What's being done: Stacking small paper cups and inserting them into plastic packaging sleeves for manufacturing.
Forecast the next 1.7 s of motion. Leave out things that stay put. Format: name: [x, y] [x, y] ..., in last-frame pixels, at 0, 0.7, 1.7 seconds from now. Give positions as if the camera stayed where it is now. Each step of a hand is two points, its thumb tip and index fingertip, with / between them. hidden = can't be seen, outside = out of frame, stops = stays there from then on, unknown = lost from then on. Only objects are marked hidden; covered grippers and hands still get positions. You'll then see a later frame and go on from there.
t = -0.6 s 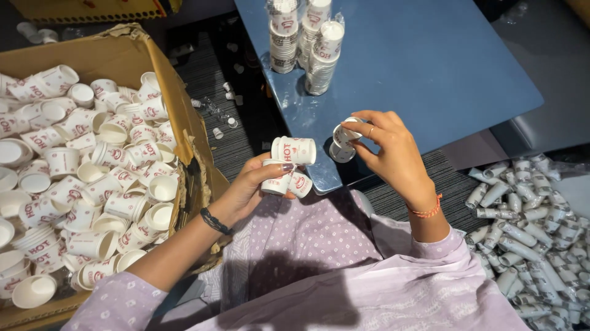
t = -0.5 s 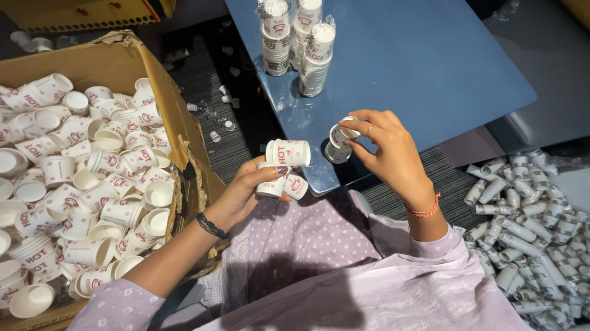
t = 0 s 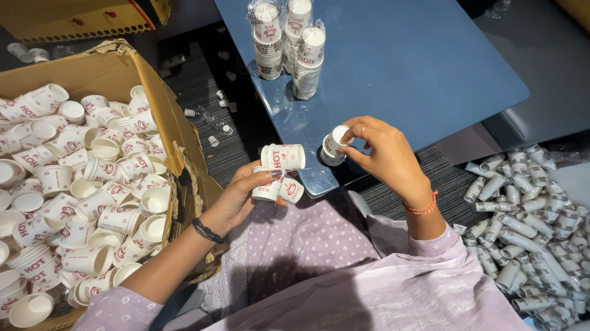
white printed paper cup: [338, 138] hidden [326, 137]
white paper cup with HOT print: [288, 157] [302, 162] [307, 164]
left hand: [273, 173]/[287, 166] [278, 178]/[294, 171] [282, 186]/[299, 180]
right hand: [343, 147]/[347, 139] [309, 179]/[303, 152] [317, 178]/[311, 158]

